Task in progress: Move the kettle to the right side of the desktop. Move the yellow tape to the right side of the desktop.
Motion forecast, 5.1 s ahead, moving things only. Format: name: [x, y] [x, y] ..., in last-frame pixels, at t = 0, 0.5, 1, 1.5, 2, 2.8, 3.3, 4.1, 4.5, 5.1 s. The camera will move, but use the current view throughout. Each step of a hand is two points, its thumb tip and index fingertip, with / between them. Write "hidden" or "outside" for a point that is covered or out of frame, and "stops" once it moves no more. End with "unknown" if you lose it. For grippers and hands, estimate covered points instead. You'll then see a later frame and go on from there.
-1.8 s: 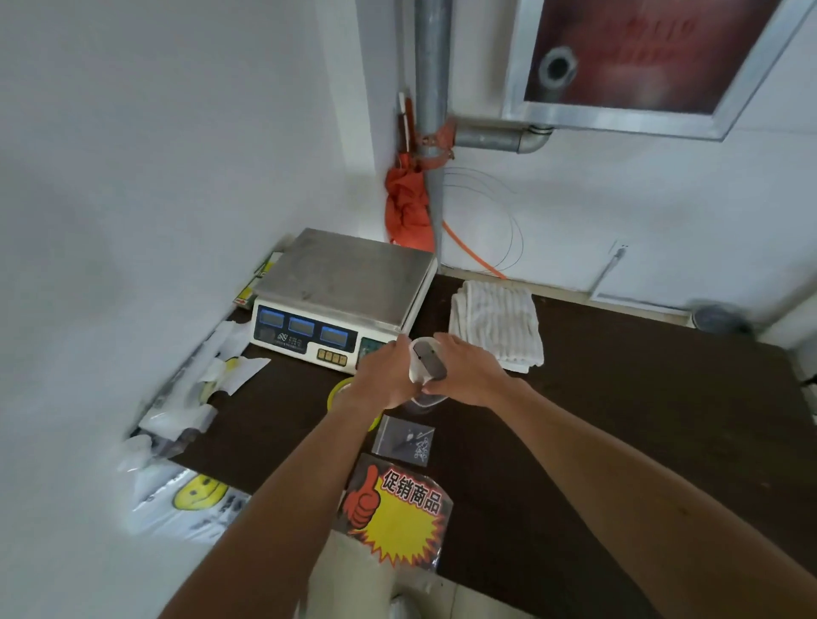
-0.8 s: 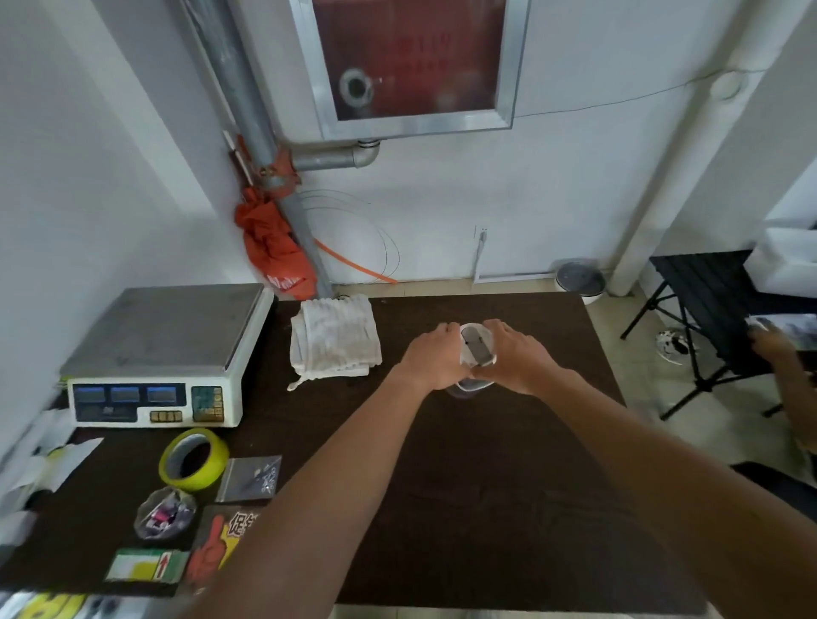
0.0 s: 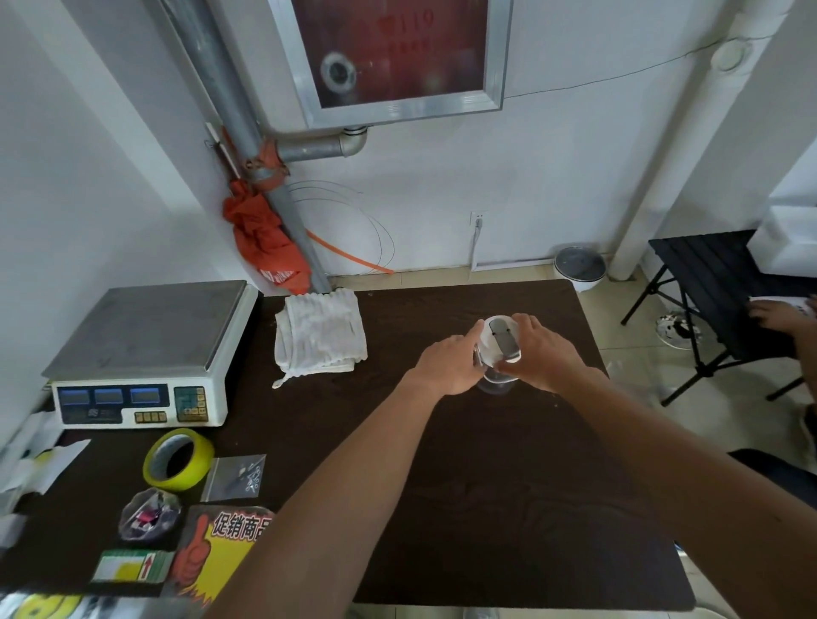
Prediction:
yellow tape roll: [177, 459] [177, 459] [177, 459] [177, 459] [183, 459] [208, 413] [322, 364] [409, 398] stops
left hand: [483, 367]/[481, 316] [414, 383]/[405, 346] [217, 445]/[212, 419] [131, 492]/[111, 477] [175, 482]/[151, 467] [216, 437]/[186, 422] [330, 392]/[307, 366] [417, 424]/[388, 397] [401, 427]/[362, 384] [263, 443]/[231, 417]
right hand: [493, 373]/[509, 321] [401, 337]/[426, 283] [248, 412]/[260, 371] [178, 463]/[177, 444] [189, 481]/[195, 449] [204, 439]/[214, 400] [315, 389]/[328, 353] [418, 418]/[422, 387] [412, 419]/[421, 371] [276, 425]/[276, 379]

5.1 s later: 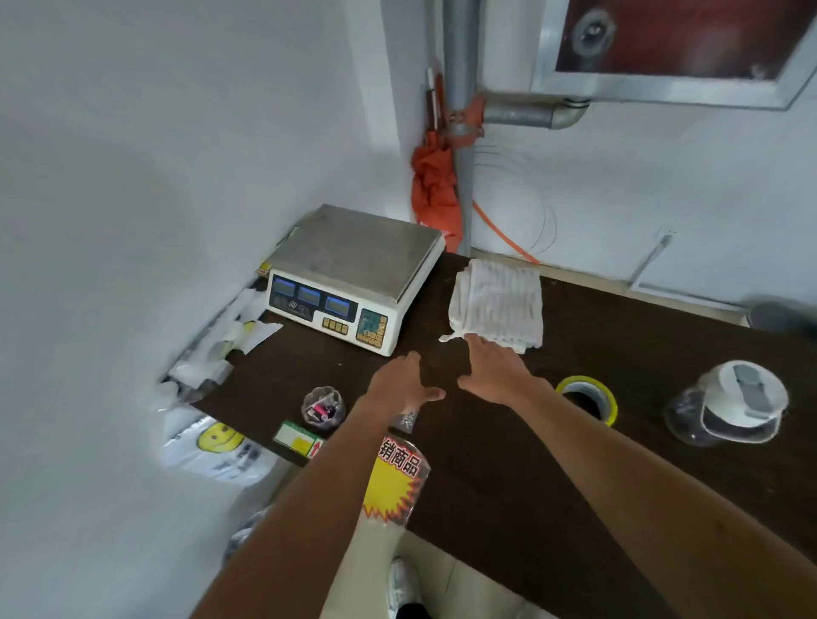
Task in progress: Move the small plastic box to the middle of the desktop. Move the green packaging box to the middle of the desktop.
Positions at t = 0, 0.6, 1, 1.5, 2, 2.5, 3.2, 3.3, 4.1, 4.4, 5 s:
small clear plastic box of clips: [323, 407] [323, 407] [322, 408] [325, 401] [393, 377] [472, 393] [483, 414] stops
left hand: [444, 392]/[415, 355] [340, 410]/[310, 389] [329, 421]/[297, 392] [325, 417]/[306, 393] [399, 395]/[378, 368] [473, 415]/[455, 385] [483, 433]/[472, 399] [481, 430]/[468, 390] [405, 406]/[399, 376] [352, 409]/[344, 385] [291, 446]/[286, 414]
right hand: [460, 380]/[467, 336] [350, 418]/[350, 379] [338, 421]/[338, 398] [334, 415]/[337, 394] [397, 396]/[407, 371] [480, 411]/[490, 391] [490, 438]/[501, 415] [487, 436]/[499, 412] [443, 384]/[452, 348] [388, 381]/[394, 357] [297, 450]/[315, 429]

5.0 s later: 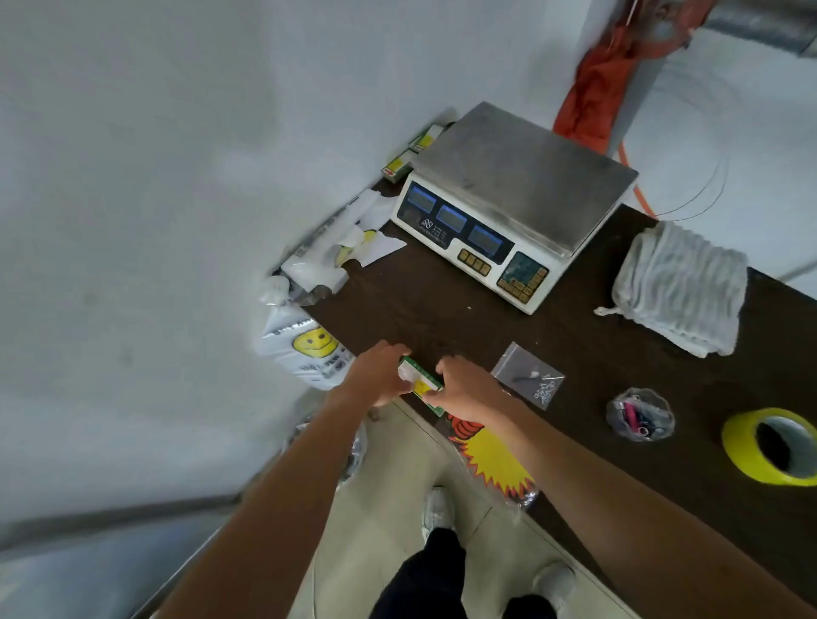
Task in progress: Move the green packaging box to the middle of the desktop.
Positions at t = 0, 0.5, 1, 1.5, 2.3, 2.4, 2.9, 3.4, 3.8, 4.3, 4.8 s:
green packaging box: [421, 384] [422, 387] [423, 386] [543, 410] [678, 525] [678, 525] [673, 518] [647, 502] [634, 502] stops
left hand: [412, 386]/[408, 348] [410, 386]/[413, 346] [408, 390]/[417, 351] [527, 408]/[529, 386] [665, 524]/[664, 493] [665, 522]/[661, 488] [668, 527]/[648, 500] [656, 505]/[626, 494] [644, 505]/[610, 503] [645, 506]/[607, 480] [624, 437]/[604, 431]
right hand: [424, 394]/[440, 375] [427, 401]/[441, 393] [424, 395]/[432, 382] [548, 424]/[546, 399] [699, 553]/[706, 526] [704, 556]/[714, 532] [707, 553]/[717, 542] [688, 528]/[696, 529] [680, 525]/[694, 511] [671, 527]/[707, 508] [686, 451]/[706, 432]

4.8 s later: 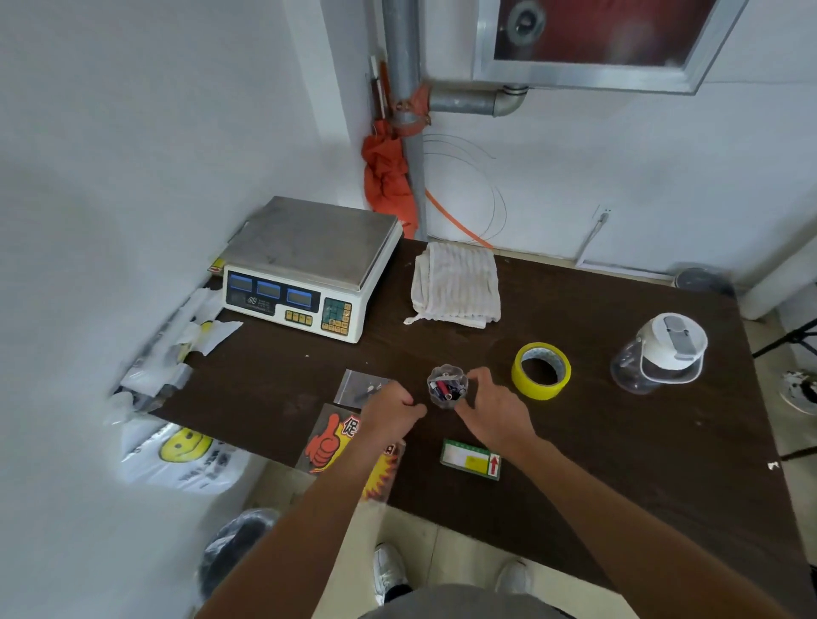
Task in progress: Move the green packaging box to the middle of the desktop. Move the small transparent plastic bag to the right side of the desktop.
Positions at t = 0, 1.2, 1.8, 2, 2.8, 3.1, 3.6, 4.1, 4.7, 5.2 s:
small transparent bag of screws: [360, 389] [357, 391] [362, 369] [371, 346] [501, 321] [547, 351] [571, 408] [565, 454] stops
left hand: [424, 407]/[413, 409] [335, 391]/[333, 384] [348, 356]/[343, 366] [358, 333]/[354, 339] [494, 313]/[493, 313] [544, 342]/[536, 348] [577, 399]/[556, 396] [564, 441]/[551, 440] [525, 419]/[527, 417] [381, 399]/[387, 406]
right hand: [458, 397]/[470, 378] [362, 397]/[368, 362] [371, 366]/[378, 363] [384, 338]/[390, 347] [521, 322]/[515, 338] [565, 357]/[561, 367] [589, 417]/[581, 423] [577, 457]/[585, 465] [551, 426]/[565, 424] [417, 395]/[423, 398]

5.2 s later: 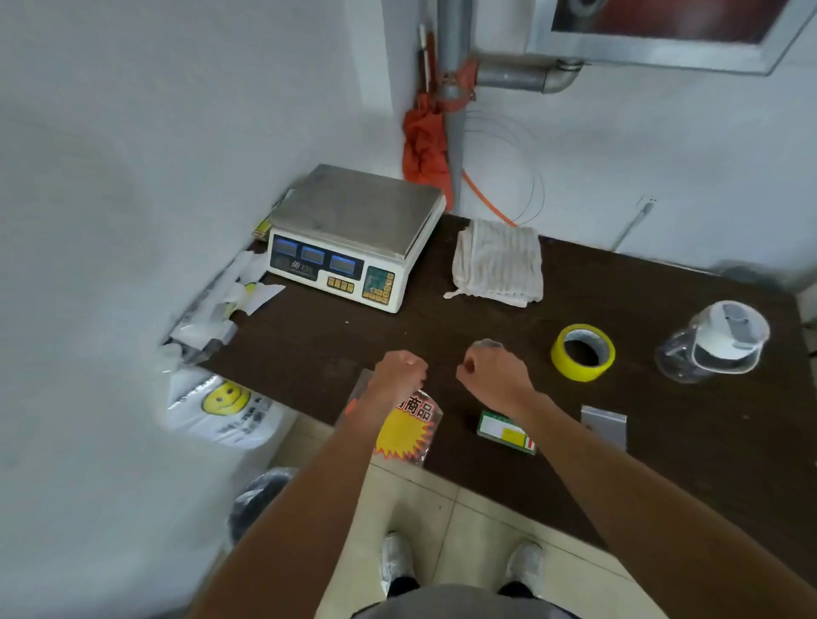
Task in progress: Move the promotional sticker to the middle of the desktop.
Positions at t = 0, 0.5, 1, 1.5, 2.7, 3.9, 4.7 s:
red and yellow promotional sticker: [400, 425] [385, 418] [384, 424] [384, 419] [627, 400] [725, 480] [729, 491]
left hand: [424, 366]/[429, 374] [356, 399]/[342, 414] [349, 413]/[329, 407] [352, 411]/[352, 426] [568, 393]/[576, 391] [682, 499]/[671, 474] [629, 496]/[625, 479]
right hand: [461, 365]/[466, 368] [410, 426]/[432, 394] [405, 432]/[434, 401] [415, 437]/[424, 406] [673, 425]/[667, 427] [744, 506]/[745, 480] [696, 513]/[707, 484]

